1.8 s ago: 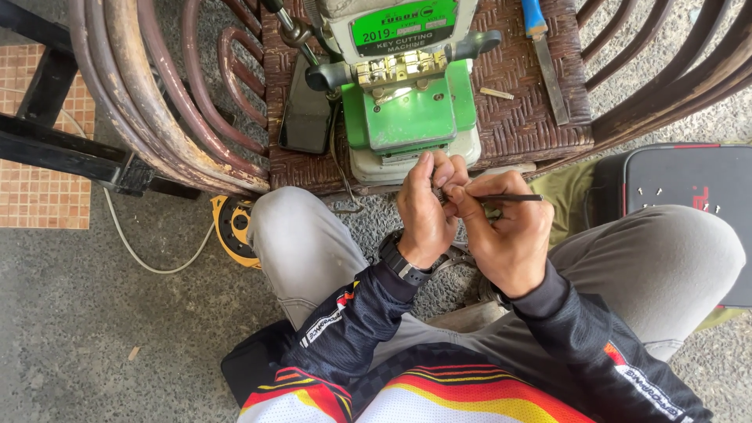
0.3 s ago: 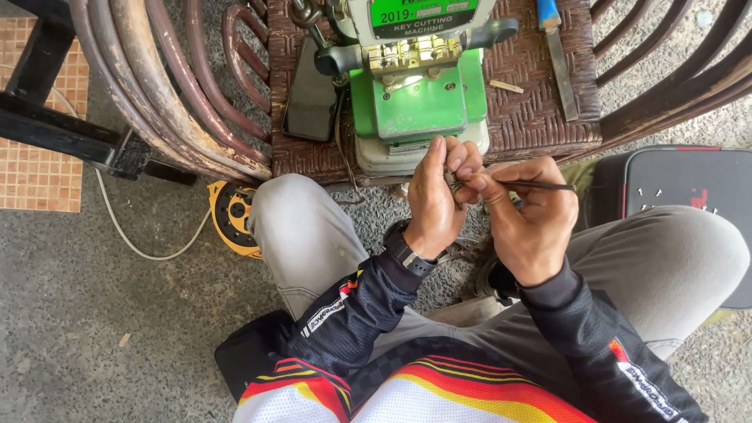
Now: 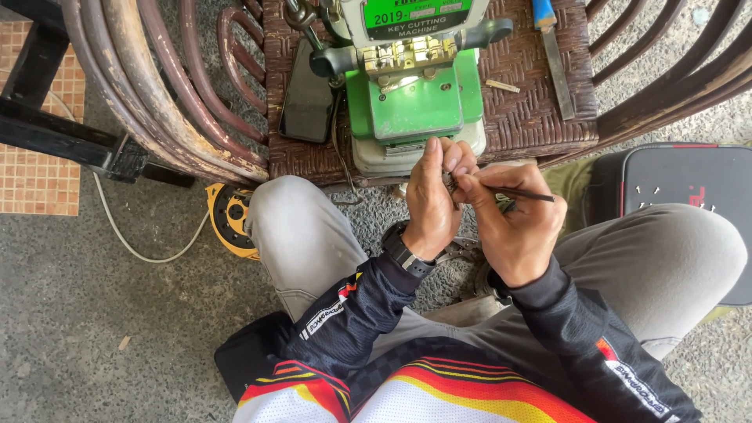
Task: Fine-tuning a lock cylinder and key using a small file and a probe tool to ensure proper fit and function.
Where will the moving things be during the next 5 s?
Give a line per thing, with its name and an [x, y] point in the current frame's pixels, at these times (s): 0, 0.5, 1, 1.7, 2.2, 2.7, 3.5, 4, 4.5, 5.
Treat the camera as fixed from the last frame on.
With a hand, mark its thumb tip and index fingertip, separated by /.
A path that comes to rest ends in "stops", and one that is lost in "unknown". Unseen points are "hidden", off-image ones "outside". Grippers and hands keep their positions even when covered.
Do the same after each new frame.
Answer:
small metal lock cylinder: [449, 181] [455, 179] [428, 181] [451, 187] [452, 186] [452, 184] [457, 183] [488, 216] [464, 225] [481, 221]
thin dark needle file: [512, 192] [499, 208] [551, 205] [524, 203] [504, 211] [494, 221] [539, 228] [573, 233] [695, 223] [698, 207]
brass key blade: hidden hidden hidden hidden hidden hidden [478, 205] [507, 211] [551, 202] [554, 199]
left hand: [431, 139]/[451, 168] [438, 142]/[458, 170] [417, 146]/[449, 173] [435, 141]/[454, 172] [434, 145]/[455, 173] [434, 149]/[461, 174] [416, 144]/[446, 173] [488, 212]/[496, 204] [463, 225]/[474, 214] [473, 223]/[484, 211]
right hand: [461, 171]/[483, 182] [458, 180]/[474, 195] [504, 179]/[506, 198] [467, 181]/[490, 195] [460, 182]/[477, 199] [457, 186]/[468, 204] [470, 204]/[484, 193] [506, 209]/[516, 204] [581, 192]/[599, 191] [587, 188]/[600, 185]

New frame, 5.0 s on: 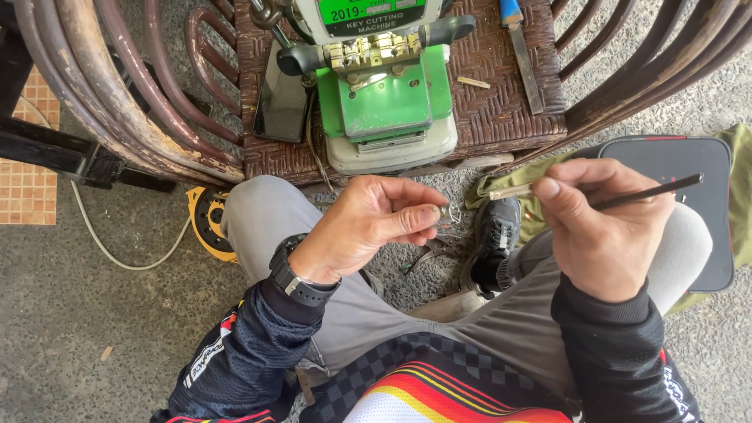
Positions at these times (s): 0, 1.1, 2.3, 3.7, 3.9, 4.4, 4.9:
small metal lock cylinder: [443, 215] [485, 268] [464, 239] [435, 170] [429, 161] [384, 153] [389, 165]
thin dark needle file: [643, 194] [653, 226] [658, 230] [480, 235] [462, 214] [510, 200] [521, 205]
brass key blade: [512, 192] [517, 197] [525, 199] [460, 199] [445, 186] hidden hidden
left hand: [434, 217]/[446, 206] [494, 278]/[511, 202] [473, 249]/[485, 196] [447, 164]/[452, 148] [405, 130]/[443, 135] [382, 122]/[396, 138] [390, 131]/[407, 144]
right hand: [542, 179]/[555, 177] [545, 200]/[571, 207] [545, 206]/[571, 199] [455, 206]/[460, 211] [444, 190]/[449, 203] [496, 177]/[455, 204] [470, 191]/[458, 202]

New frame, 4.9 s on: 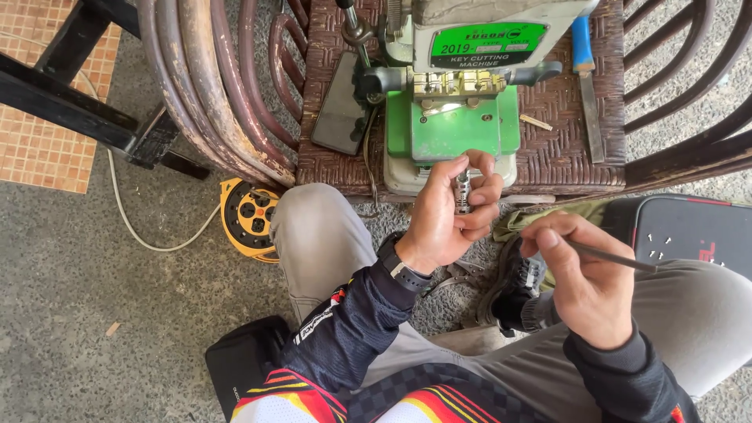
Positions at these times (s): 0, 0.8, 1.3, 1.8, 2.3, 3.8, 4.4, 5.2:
small metal lock cylinder: [463, 192] [470, 186] [506, 193] [502, 189] [452, 191] [468, 196] [470, 200] [471, 204]
thin dark needle file: [597, 253] [567, 211] [553, 191] [557, 197] [559, 237] [554, 218] [543, 221] [534, 216]
left hand: [470, 159]/[487, 174] [440, 146]/[469, 160] [487, 171]/[514, 164] [479, 165]/[510, 158] [446, 140]/[460, 174] [468, 160]/[495, 180] [467, 165]/[479, 188] [471, 168]/[474, 195]
right hand: [544, 230]/[525, 238] [514, 212]/[499, 208] [527, 206]/[513, 223] [525, 208]/[508, 220] [510, 225]/[492, 227] [514, 205]/[531, 210] [505, 203]/[521, 214] [501, 207]/[514, 213]

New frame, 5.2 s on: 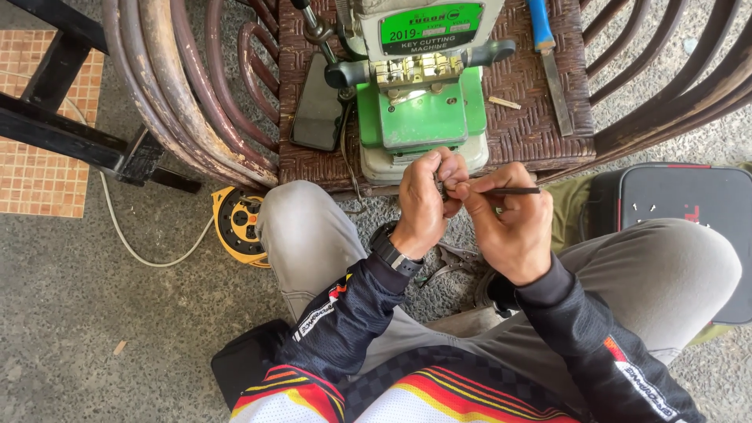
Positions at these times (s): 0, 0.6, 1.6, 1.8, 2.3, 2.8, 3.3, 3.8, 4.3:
small metal lock cylinder: [442, 187] [439, 192] [432, 189] [435, 189] [436, 198] [411, 180] [435, 185] [438, 184] [443, 186]
thin dark needle file: [501, 192] [505, 213] [502, 208] [491, 218] [501, 219] [679, 191] [527, 207] [505, 211] [510, 200]
left hand: [438, 152]/[443, 177] [446, 153]/[440, 178] [435, 150]/[431, 175] [438, 152]/[436, 177] [443, 157]/[435, 183] [402, 145]/[400, 175] [423, 141]/[431, 175] [432, 143]/[440, 173] [422, 141]/[444, 176]
right hand: [469, 186]/[482, 190] [465, 199]/[481, 211] [467, 194]/[488, 206] [458, 196]/[477, 210] [467, 207]/[491, 222] [681, 232]/[672, 198] [485, 197]/[510, 203] [468, 192]/[493, 200] [471, 185]/[497, 193]

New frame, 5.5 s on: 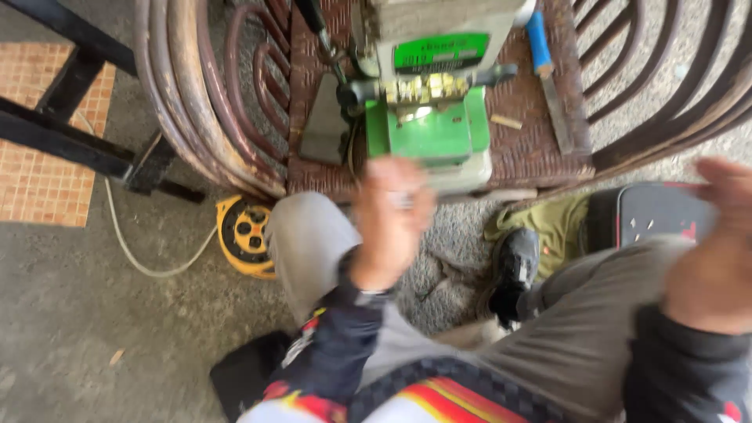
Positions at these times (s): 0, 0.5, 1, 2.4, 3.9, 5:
small metal lock cylinder: [402, 201] [426, 188] [436, 196] hidden [478, 161] [487, 170]
thin dark needle file: hidden [517, 211] [496, 216] [489, 253] [639, 145] [637, 154]
left hand: [369, 160]/[399, 182] [401, 145]/[424, 178] [416, 150]/[439, 179] [428, 159]/[444, 188] [467, 172]/[473, 156] [483, 181]/[484, 165]
right hand: [743, 208]/[703, 194] [478, 199]/[506, 206] [457, 198]/[479, 210] [447, 207]/[455, 225] [566, 139]/[579, 134] [562, 149]/[579, 142]

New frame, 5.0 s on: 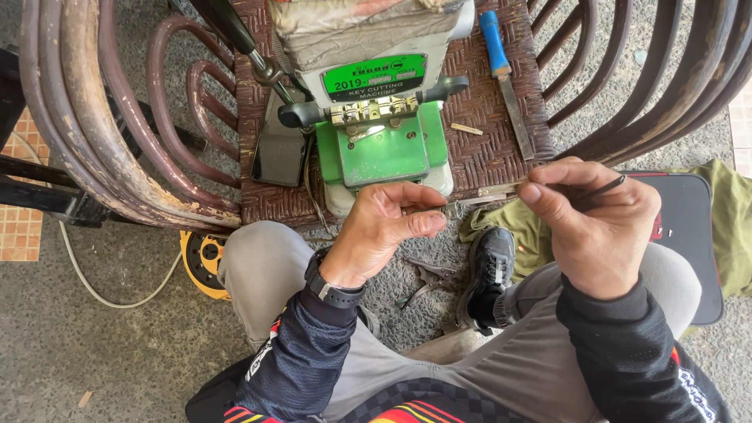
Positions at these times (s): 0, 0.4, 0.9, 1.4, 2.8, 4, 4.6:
small metal lock cylinder: [447, 210] [445, 210] [444, 208] [442, 206] [443, 208] [394, 204] [398, 209]
thin dark needle file: [597, 190] [590, 192] [577, 189] [577, 195] [496, 223] [479, 221] [474, 208]
brass key blade: [501, 189] [499, 187] [501, 185] [495, 182] [461, 208] hidden hidden
left hand: [443, 223]/[444, 205] [440, 221]/[443, 202] [437, 220]/[441, 201] [435, 219]/[439, 200] [436, 209]/[438, 190] [387, 169]/[408, 206] [386, 166]/[408, 193]
right hand: [522, 185]/[539, 177] [520, 185]/[537, 175] [523, 188]/[534, 182] [514, 194]/[525, 188] [468, 210]/[465, 213] [437, 223]/[442, 218] [442, 201]/[456, 205]

